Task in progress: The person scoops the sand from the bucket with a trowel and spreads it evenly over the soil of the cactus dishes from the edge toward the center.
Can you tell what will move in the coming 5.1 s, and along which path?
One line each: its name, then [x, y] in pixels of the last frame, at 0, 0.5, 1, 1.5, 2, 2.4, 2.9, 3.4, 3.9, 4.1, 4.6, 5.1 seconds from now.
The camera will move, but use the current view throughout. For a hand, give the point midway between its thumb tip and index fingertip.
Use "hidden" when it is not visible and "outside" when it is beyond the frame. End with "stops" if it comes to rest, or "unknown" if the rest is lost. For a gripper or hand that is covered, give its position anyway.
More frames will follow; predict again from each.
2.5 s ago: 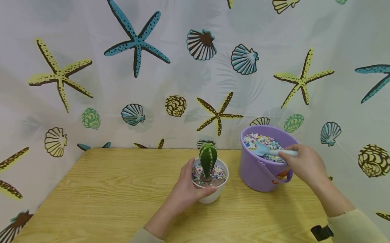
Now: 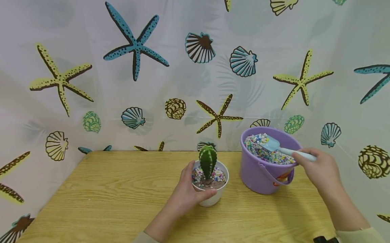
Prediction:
light blue plastic trowel: [283, 150] [285, 151] [284, 151] [283, 154] [277, 156] [269, 160] [261, 166] [253, 172] [248, 173] stops
right hand: [274, 149] [276, 152] [276, 152] [274, 153] [270, 156] [265, 159] [257, 164] [250, 168] [245, 170] [244, 170] stops

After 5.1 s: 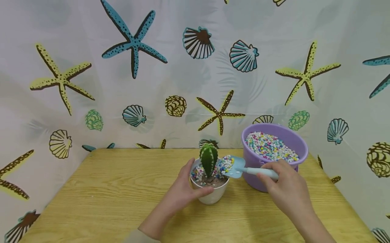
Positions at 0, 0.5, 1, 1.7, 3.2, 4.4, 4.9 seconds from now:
light blue plastic trowel: [246, 170] [245, 170] [247, 169] [246, 170] [245, 166] [245, 164] [249, 162]
white pot with cactus: [210, 179] [211, 179] [210, 179] [211, 181] [216, 181] stops
left hand: [192, 166] [194, 167] [193, 166] [193, 167] [199, 168] stops

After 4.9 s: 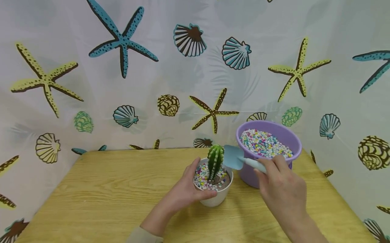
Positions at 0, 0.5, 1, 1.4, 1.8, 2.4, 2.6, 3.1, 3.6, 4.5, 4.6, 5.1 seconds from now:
light blue plastic trowel: [244, 160] [255, 153] [266, 148] [278, 141] [287, 141] [292, 142] [293, 142] [296, 145] [295, 147] [287, 146] [285, 146] [282, 146]
right hand: [241, 161] [253, 156] [263, 150] [274, 144] [280, 142] [284, 143] [285, 143] [287, 144] [285, 145] [277, 144] [276, 144] [272, 145]

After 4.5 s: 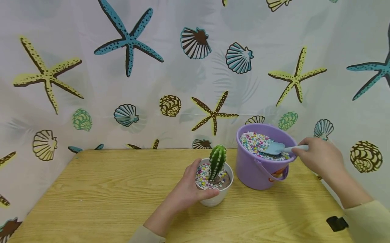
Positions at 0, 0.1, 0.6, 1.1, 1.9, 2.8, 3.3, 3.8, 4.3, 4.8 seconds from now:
light blue plastic trowel: [285, 148] [283, 148] [280, 148] [280, 147] [277, 145] [276, 145] [275, 145] [273, 144] [276, 142] [281, 143]
right hand: [276, 147] [274, 146] [271, 147] [271, 146] [267, 144] [267, 146] [265, 145] [264, 144] [267, 141] [272, 142]

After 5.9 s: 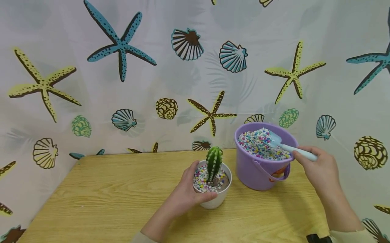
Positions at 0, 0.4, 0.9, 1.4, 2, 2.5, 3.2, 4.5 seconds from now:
light blue plastic trowel: [284, 146] [284, 147] [285, 147] [281, 149] [272, 154] [262, 159] [253, 165] [243, 173]
right hand: [274, 147] [274, 148] [275, 147] [272, 149] [265, 153] [256, 157] [248, 162] [238, 169]

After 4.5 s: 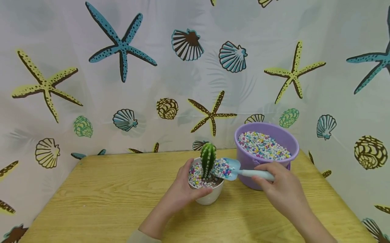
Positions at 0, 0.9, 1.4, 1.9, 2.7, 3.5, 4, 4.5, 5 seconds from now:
light blue plastic trowel: [243, 172] [240, 169] [239, 169] [239, 168] [238, 167] [237, 166] stops

